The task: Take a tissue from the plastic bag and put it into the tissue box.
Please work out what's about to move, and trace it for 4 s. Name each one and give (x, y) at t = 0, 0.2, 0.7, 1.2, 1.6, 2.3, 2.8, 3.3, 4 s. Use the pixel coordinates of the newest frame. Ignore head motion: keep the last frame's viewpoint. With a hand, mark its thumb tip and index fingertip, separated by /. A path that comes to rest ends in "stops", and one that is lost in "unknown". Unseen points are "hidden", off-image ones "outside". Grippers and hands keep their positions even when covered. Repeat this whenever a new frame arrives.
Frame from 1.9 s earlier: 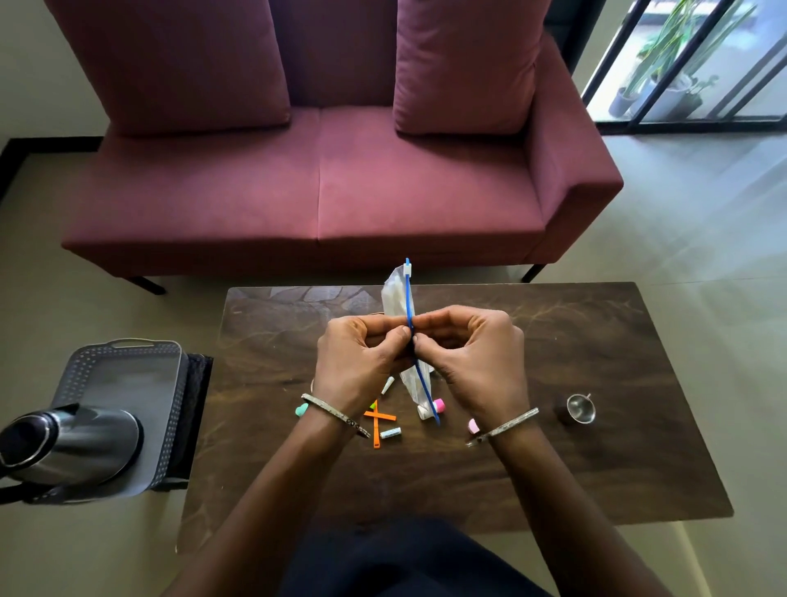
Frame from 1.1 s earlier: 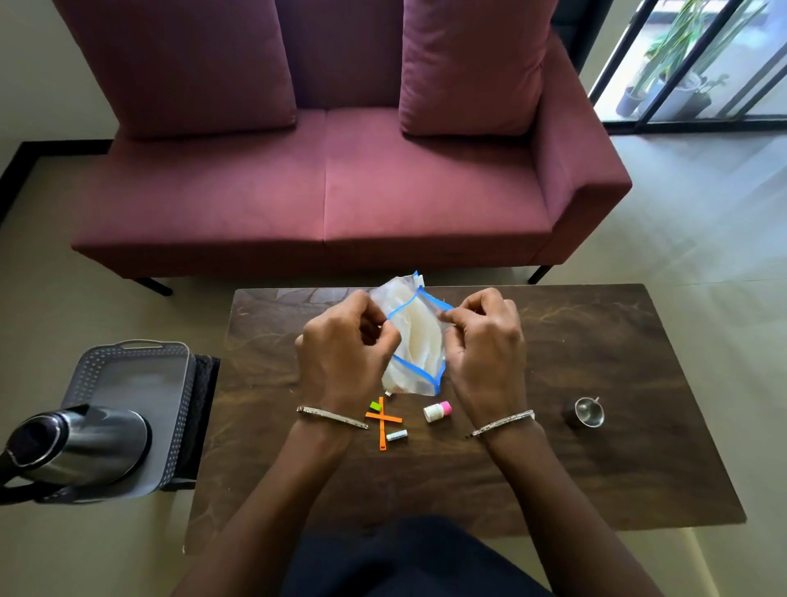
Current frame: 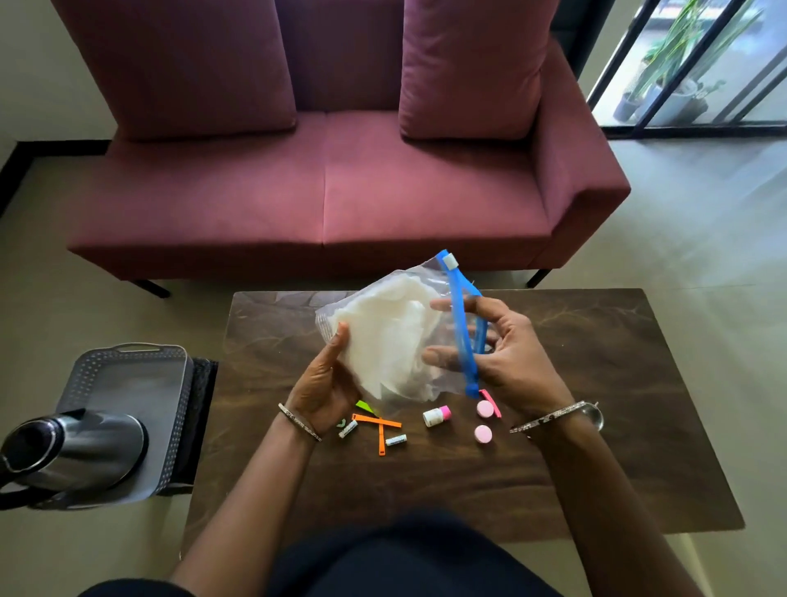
clear zip bag with blue seal: (400, 335) (397, 338) (392, 340) (381, 352) (368, 368) (348, 420) (327, 433) (269, 423) (237, 455)
white tissue: hidden hidden hidden hidden hidden hidden (385, 393) (369, 326) (321, 368)
left hand: (350, 325)/(377, 325) (346, 323)/(371, 323) (342, 322)/(367, 319) (331, 328)/(350, 324) (304, 365)/(335, 357) (298, 448)/(318, 421) (276, 463)/(293, 434) (232, 444)/(247, 424) (224, 457)/(239, 454)
right hand: (425, 361)/(433, 308) (432, 338)/(433, 320) (439, 333)/(430, 323) (421, 346)/(420, 344) (426, 333)/(424, 328) (399, 369)/(392, 379) (404, 355)/(383, 358) (387, 299)/(380, 291) (330, 367)/(323, 361)

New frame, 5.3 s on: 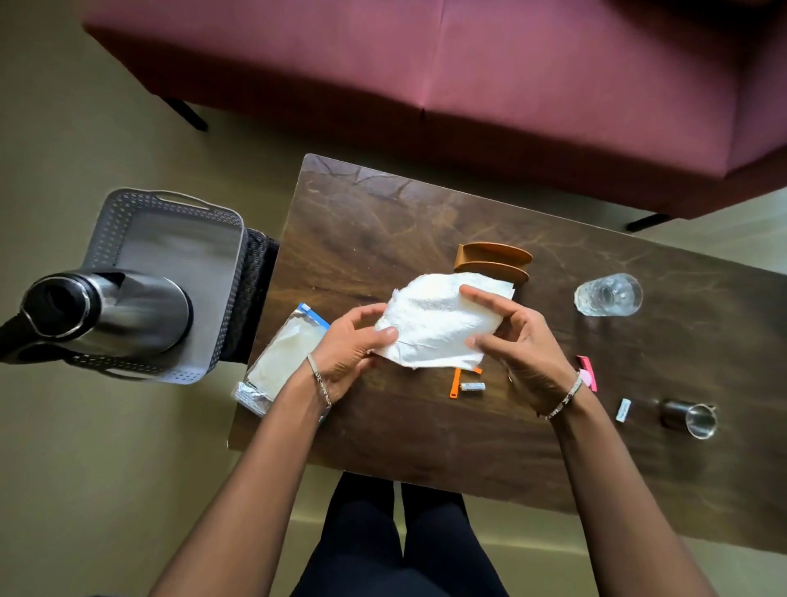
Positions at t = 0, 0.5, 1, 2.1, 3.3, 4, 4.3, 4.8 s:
white tissue: (440, 320) (459, 337) (467, 329) (501, 277) (501, 257) (504, 263) (512, 275) (512, 275)
brown wooden tissue holder: (493, 263) (493, 263) (493, 263) (493, 263) (493, 263) (497, 269) (507, 281) (510, 282)
left hand: (398, 331)/(392, 310) (403, 326)/(393, 316) (415, 331)/(409, 311) (457, 255)/(456, 252) (447, 250)/(456, 239) (464, 274)/(475, 246) (468, 287)/(482, 254) (457, 279)/(466, 269)
right hand: (466, 342)/(462, 295) (499, 326)/(499, 309) (511, 330)/(507, 312) (541, 271)/(539, 267) (541, 267)/(531, 271) (524, 287)/(527, 260) (542, 300)/(541, 271) (548, 298)/(549, 287)

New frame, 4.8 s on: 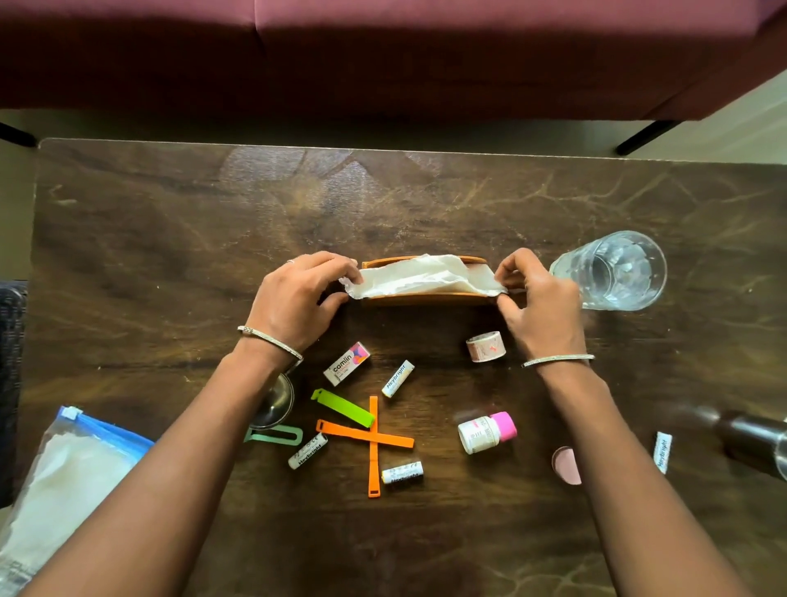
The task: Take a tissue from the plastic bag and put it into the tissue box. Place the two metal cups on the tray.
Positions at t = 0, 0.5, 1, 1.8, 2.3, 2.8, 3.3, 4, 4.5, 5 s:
white tissue: (423, 277) (423, 278) (426, 261) stops
small metal cup: (273, 400) (273, 400) (273, 400) (273, 400) (273, 400) (273, 400) (273, 400) (540, 442) (549, 429) (271, 543)
small metal cup: (759, 443) (759, 443) (759, 443) (759, 443) (759, 443) (759, 443) (759, 443) outside (753, 434) (537, 462)
left hand: (343, 297)/(352, 279) (356, 287)/(354, 274) (375, 321)/(374, 252) (376, 306)/(366, 235) (327, 404)/(334, 392) (419, 453)/(426, 445) (305, 423)/(242, 367) (569, 460)/(519, 405) (577, 465)/(537, 393) (320, 572)/(263, 491)
right hand: (503, 295)/(500, 278) (506, 291)/(494, 284) (488, 319)/(481, 256) (496, 307)/(508, 247) (484, 411)/(479, 396) (499, 561)/(490, 544) (610, 566)/(604, 551) outside (742, 463)/outside (480, 522)/(559, 481)

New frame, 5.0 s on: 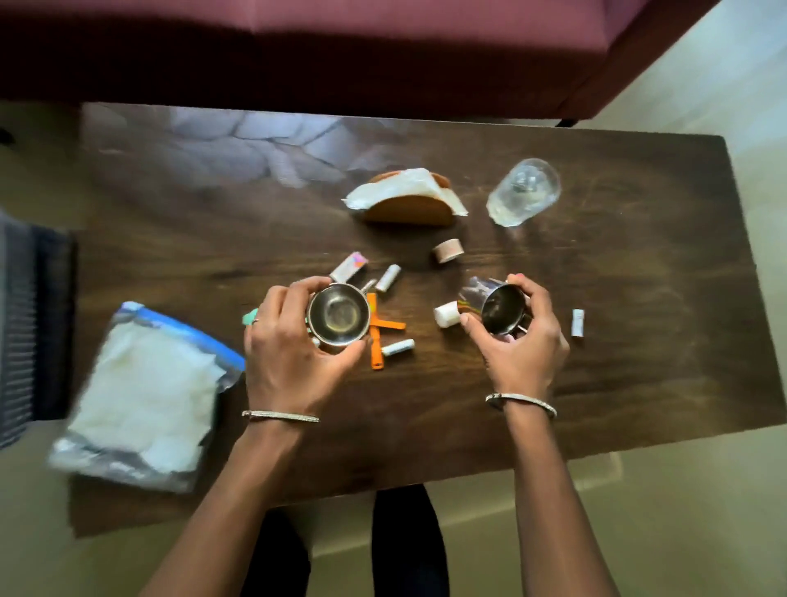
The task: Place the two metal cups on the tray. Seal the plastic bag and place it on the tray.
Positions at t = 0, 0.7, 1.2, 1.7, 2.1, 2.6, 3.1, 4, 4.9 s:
clear zip bag with blue seal: (148, 396) (148, 396) (148, 396) (148, 396) (148, 396) (148, 396) (148, 396) (148, 396) (176, 393)
small metal cup: (338, 315) outside outside outside outside outside stops
small metal cup: (497, 306) (4, 365) outside outside outside outside outside stops
left hand: (368, 338)/(330, 286) outside outside outside outside outside outside outside (110, 346)/(102, 342)
right hand: (463, 318)/(508, 282) outside outside outside outside outside outside (25, 491)/(11, 483) (224, 372)/(235, 349)

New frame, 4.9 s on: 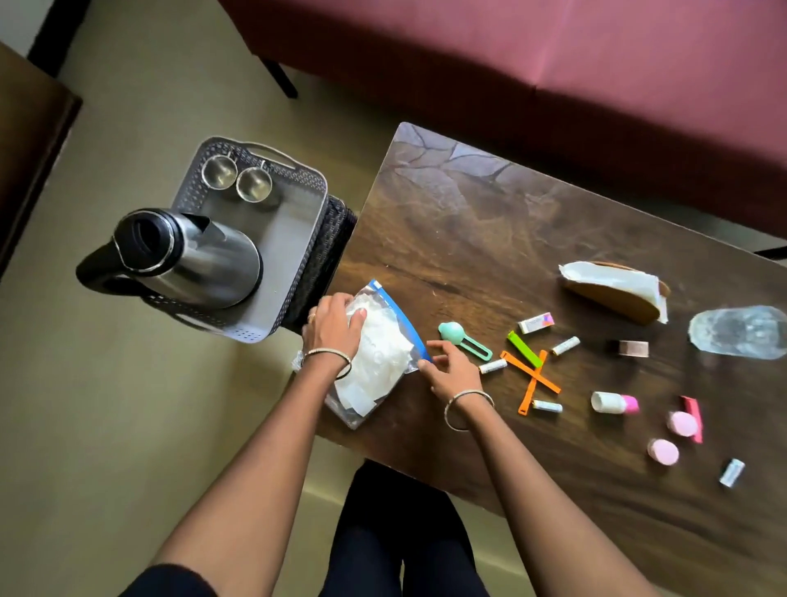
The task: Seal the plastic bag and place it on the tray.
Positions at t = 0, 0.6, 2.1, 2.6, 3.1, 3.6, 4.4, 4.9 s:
clear zip bag with blue seal: (369, 354) (382, 341) hidden hidden hidden hidden hidden hidden
left hand: (360, 310)/(350, 303) (359, 290)/(361, 296) outside/(769, 475) unknown
right hand: (416, 362)/(424, 346) (451, 341)/(440, 328) unknown

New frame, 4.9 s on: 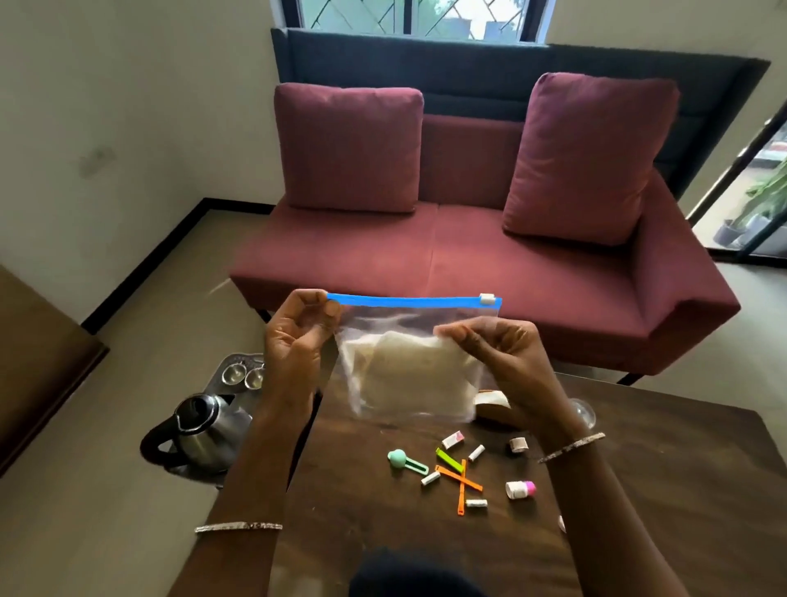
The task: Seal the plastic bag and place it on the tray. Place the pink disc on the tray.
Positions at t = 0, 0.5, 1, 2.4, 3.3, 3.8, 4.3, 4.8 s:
clear zip bag with blue seal: (409, 358) (384, 359) (310, 371) (226, 385) (241, 378) stops
left hand: (338, 306)/(334, 302) (302, 326)/(305, 325) (235, 346)/(241, 350) (196, 364)/(198, 361) (183, 368)/(188, 356) (225, 368)/(231, 363) (357, 431)/(365, 426) (461, 478)/(471, 476)
right hand: (456, 334)/(442, 330) (432, 338)/(421, 329) (331, 327)/(347, 311) (241, 381)/(242, 379) (246, 382)/(260, 361) (286, 384)/(288, 380) (404, 421)/(400, 421) (525, 487)/(519, 482)

